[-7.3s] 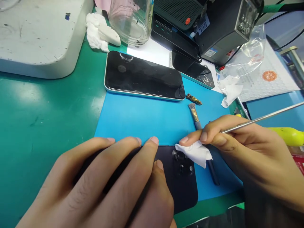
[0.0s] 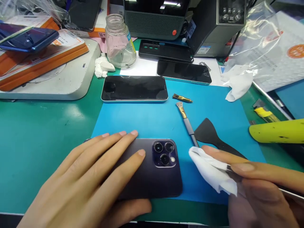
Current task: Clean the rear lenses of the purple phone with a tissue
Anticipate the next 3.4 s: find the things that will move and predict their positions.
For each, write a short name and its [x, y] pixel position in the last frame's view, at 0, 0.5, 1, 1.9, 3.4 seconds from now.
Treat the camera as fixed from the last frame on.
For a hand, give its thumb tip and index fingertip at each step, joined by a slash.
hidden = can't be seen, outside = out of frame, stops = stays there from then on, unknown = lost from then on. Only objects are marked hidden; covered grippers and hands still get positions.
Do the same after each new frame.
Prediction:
white tissue: hidden [224, 168] [195, 184] [183, 182] [186, 179]
left hand: [136, 200]/[141, 152] [117, 184]/[122, 142] [122, 187]/[126, 148] [123, 191]/[126, 149] [124, 193]/[127, 151]

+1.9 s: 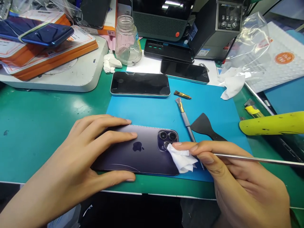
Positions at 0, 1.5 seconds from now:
thin metal tool: [254, 160] [292, 184]
right hand: [197, 144]/[186, 152] [204, 150]/[193, 153]

